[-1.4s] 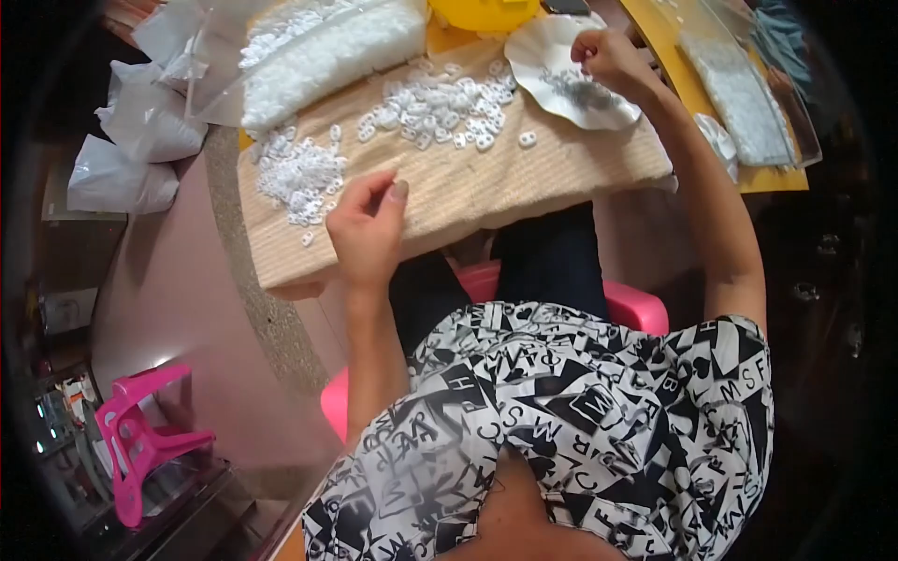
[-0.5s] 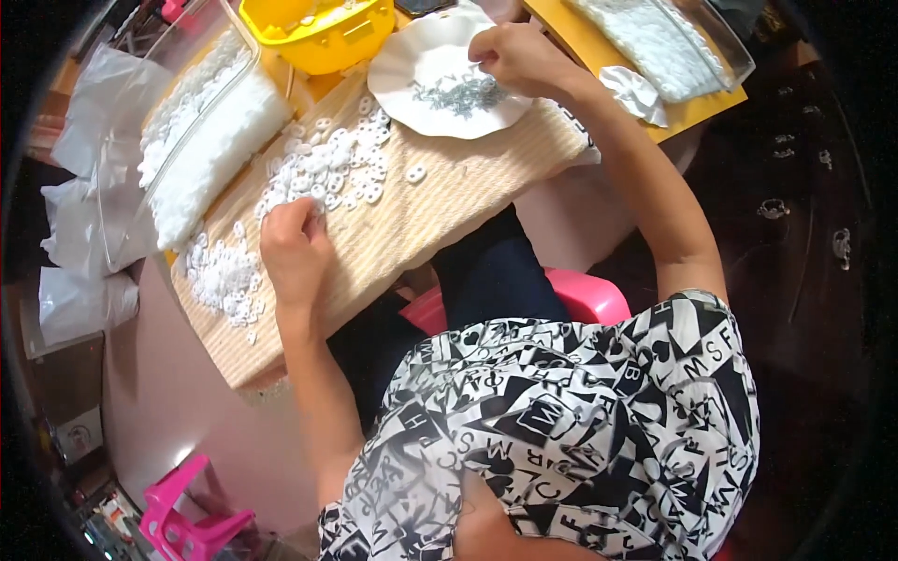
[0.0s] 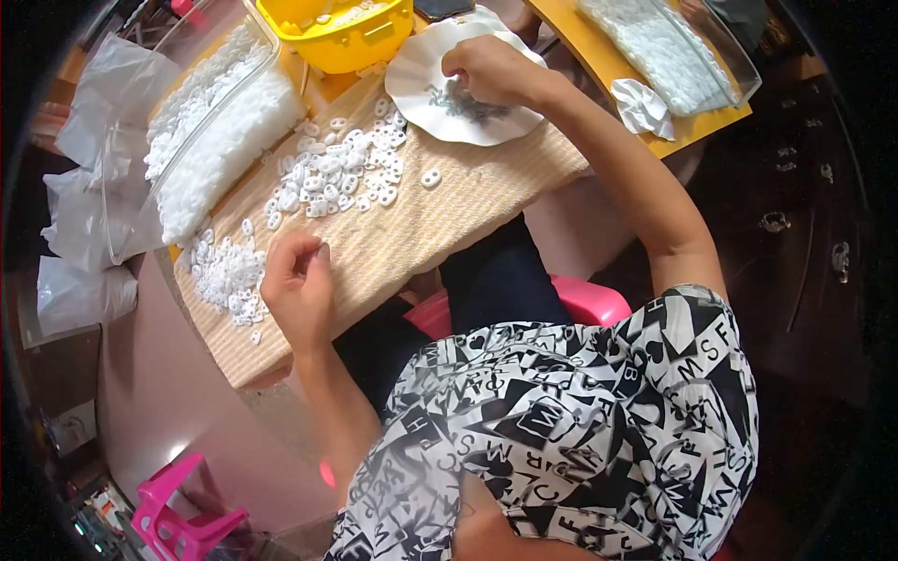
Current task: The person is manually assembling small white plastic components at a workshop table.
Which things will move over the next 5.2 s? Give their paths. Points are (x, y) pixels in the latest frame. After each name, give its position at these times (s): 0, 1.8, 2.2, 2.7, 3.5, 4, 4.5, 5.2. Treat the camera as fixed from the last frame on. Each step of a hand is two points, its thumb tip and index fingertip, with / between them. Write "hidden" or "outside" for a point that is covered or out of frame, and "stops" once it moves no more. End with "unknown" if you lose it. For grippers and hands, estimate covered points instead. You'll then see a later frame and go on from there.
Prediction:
small white plastic insert: hidden (346, 268) (384, 270) (401, 282) (408, 285) (390, 280) (373, 276) (331, 270)
left hand: (321, 250)/(319, 247) (343, 273)/(339, 260) (377, 284)/(375, 267) (392, 287)/(388, 269) (401, 289)/(398, 273) (406, 292)/(404, 282) (370, 280)/(361, 263) (333, 280)/(324, 262)
right hand: (465, 75)/(454, 71) (427, 177)/(421, 172) (413, 253)/(407, 251) (415, 264)/(408, 267) (417, 275)/(414, 279) (414, 280)/(412, 287) (423, 251)/(410, 228) (529, 547)/(510, 560)

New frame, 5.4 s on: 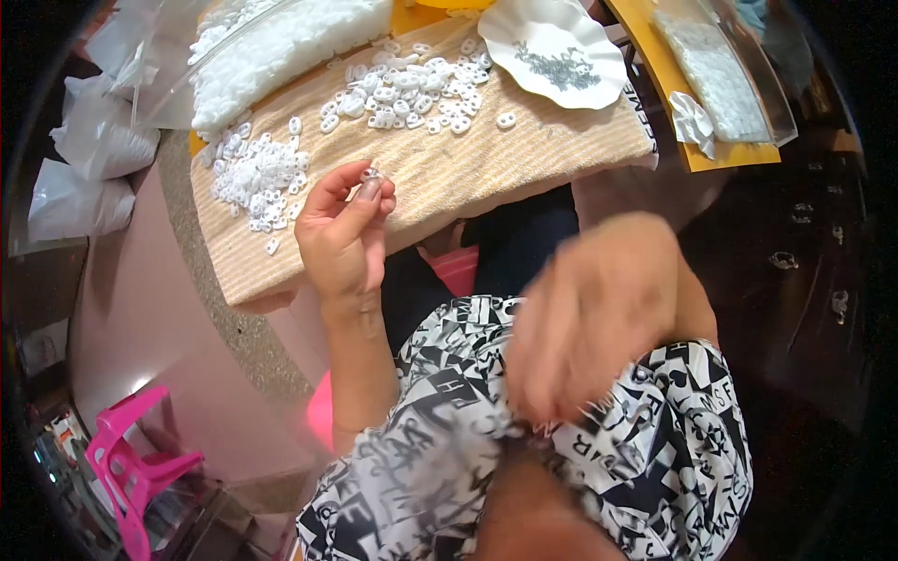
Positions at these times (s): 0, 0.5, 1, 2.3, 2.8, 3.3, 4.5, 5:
small white plastic insert: (370, 174) (365, 179) (383, 179) (433, 184) (434, 190) (433, 193) (433, 199) (442, 209)
white oval two-hole plastic shell: hidden hidden hidden (436, 167) (447, 171) (451, 172) (441, 190) (449, 192)
left hand: (370, 184)/(364, 164) (363, 189)/(357, 167) (381, 187)/(378, 166) (428, 195)/(423, 174) (424, 195)/(425, 175) (425, 198)/(424, 177) (429, 204)/(422, 183) (439, 217)/(427, 176)
right hand: (636, 384)/(594, 402) (438, 103)/(427, 98) (443, 102)/(436, 93) (447, 166)/(443, 159) (461, 171)/(443, 159) (472, 168)/(443, 159) (457, 194)/(432, 179) (462, 191)/(454, 182)

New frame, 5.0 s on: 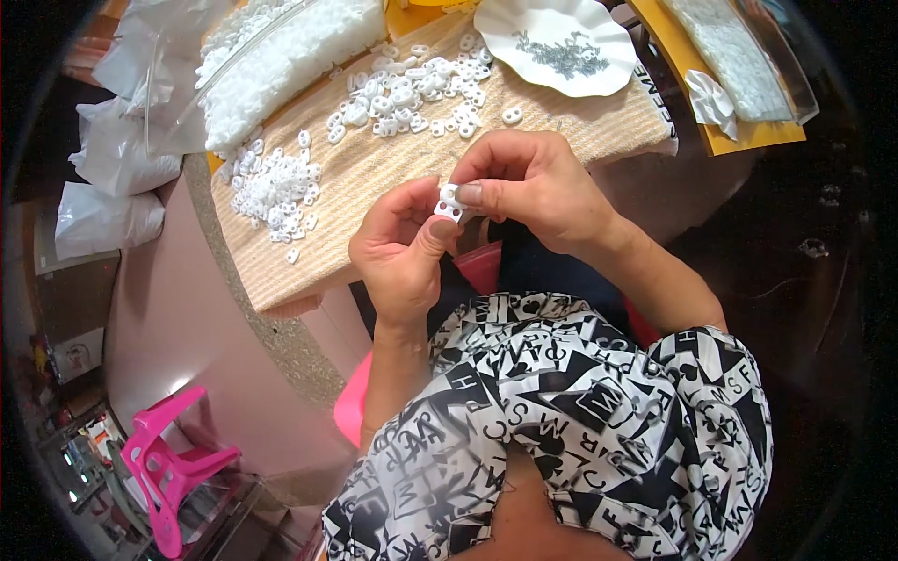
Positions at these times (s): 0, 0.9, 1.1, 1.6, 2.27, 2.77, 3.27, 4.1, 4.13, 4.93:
white oval two-hole plastic shell: (452, 195) (443, 212) (445, 192) hidden hidden hidden hidden hidden hidden hidden
left hand: (443, 221)/(432, 179) (448, 235)/(439, 193) (404, 213)/(430, 170) (404, 194)/(403, 171) (374, 188)/(368, 171) (387, 140)/(384, 127) (391, 140)/(394, 133) (439, 189)/(436, 174) (444, 188)/(440, 172) (457, 202)/(452, 179)
right hand: (464, 193)/(457, 184) (461, 215)/(459, 212) (458, 191)/(453, 187) outside (555, 41)/(557, 36) (563, 30)/(557, 25) (559, 16)/(561, 25) (468, 175)/(457, 178) (470, 174)/(460, 177) (479, 169)/(473, 179)

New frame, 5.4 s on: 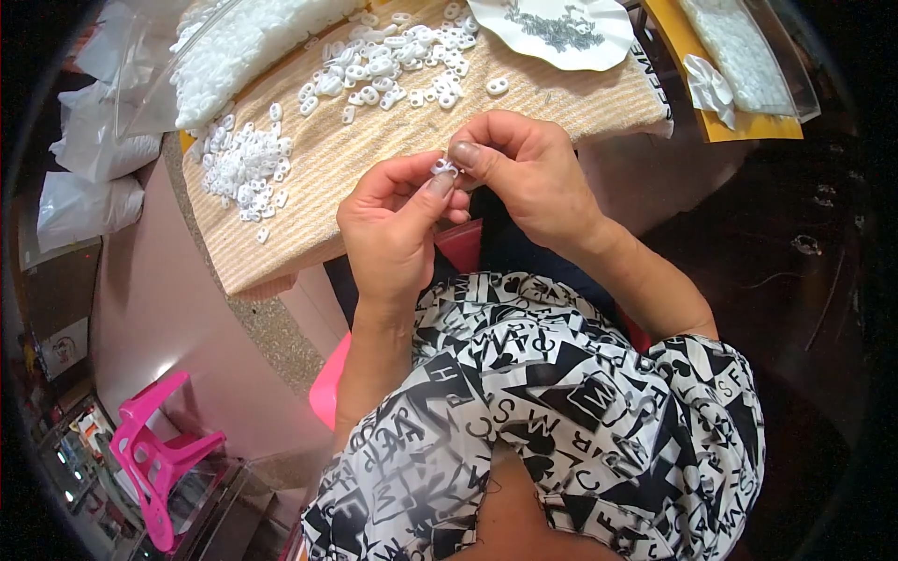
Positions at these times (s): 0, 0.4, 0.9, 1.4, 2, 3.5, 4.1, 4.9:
small white plastic insert: (445, 168) (445, 175) (379, 161) (322, 153) (340, 153) (442, 177) (441, 179) (449, 199)
white oval two-hole plastic shell: hidden hidden hidden hidden (385, 108) (458, 161) (451, 170) (452, 189)
left hand: (440, 178)/(438, 155) (445, 181)/(442, 165) (440, 172)/(436, 155) (331, 159)/(320, 139) (342, 161)/(339, 141) (439, 186)/(437, 163) (438, 188)/(436, 164) (446, 216)/(435, 165)
right hand: (460, 147)/(453, 157) (454, 159)/(450, 168) (449, 153)/(438, 158) (412, 87)/(402, 87) (388, 105)/(391, 100) (472, 171)/(453, 151) (463, 185)/(443, 160) (469, 193)/(451, 178)

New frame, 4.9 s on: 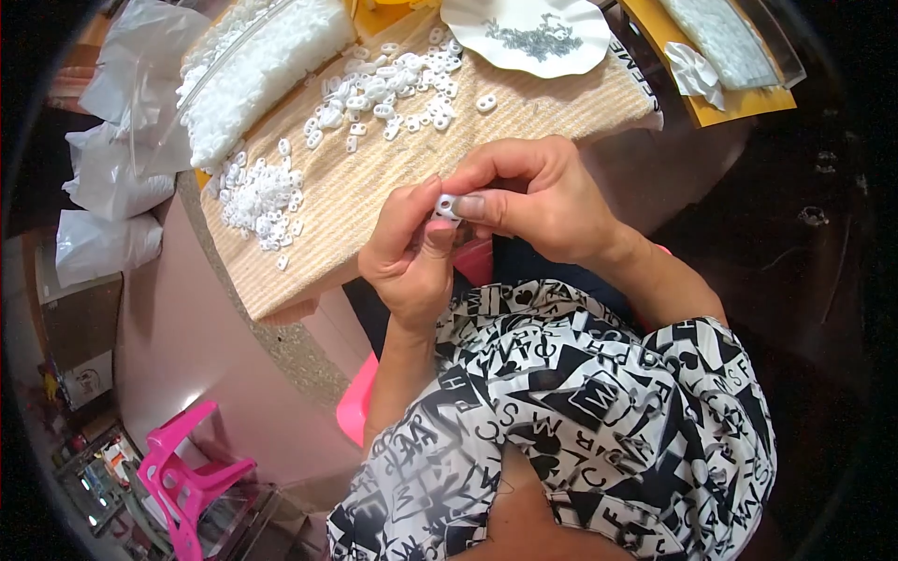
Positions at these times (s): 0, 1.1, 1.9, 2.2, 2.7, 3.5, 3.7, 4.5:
white oval two-hole plastic shell: (448, 205) (448, 220) outside hidden hidden hidden hidden hidden
left hand: (445, 230)/(431, 184) (455, 241)/(444, 205) (439, 200)/(435, 174) (413, 193)/(405, 173) (385, 189)/(376, 172) (375, 144)/(371, 135) (391, 143)/(382, 135) (417, 192)/(409, 174)
right hand: (462, 206)/(445, 195) (455, 218)/(453, 220) outside outside (516, 18)/(500, 11) (523, 10)/(522, 7) (523, 17)/(516, 11) (443, 185)/(430, 183)

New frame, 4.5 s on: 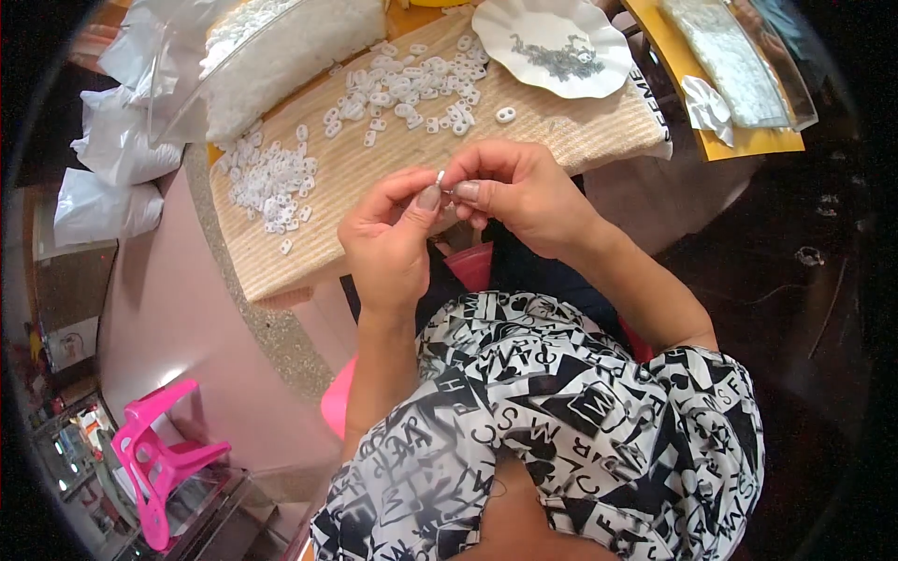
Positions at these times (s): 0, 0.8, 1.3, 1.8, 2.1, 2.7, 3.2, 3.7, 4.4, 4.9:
small white plastic insert: (439, 180) (457, 200) (462, 208) (455, 202) (451, 198) (325, 185) (341, 185) (456, 201) stops
white oval two-hole plastic shell: hidden hidden hidden hidden hidden hidden (395, 91) (458, 161) (466, 197) (477, 187)
left hand: (432, 193)/(426, 175) (449, 209)/(450, 186) (459, 214)/(456, 196) (453, 207)/(450, 192) (443, 206)/(440, 189) (324, 197)/(316, 182) (340, 195)/(333, 180) (446, 209)/(449, 191) stops
right hand: (459, 189)/(445, 186) (478, 189)/(469, 175) (479, 200)/(478, 186) (478, 189)/(469, 178) (477, 195)/(466, 179) (436, 105)/(427, 96) (394, 97)/(390, 88) (472, 157)/(448, 148) (474, 195)/(458, 186) (487, 186)/(472, 175)

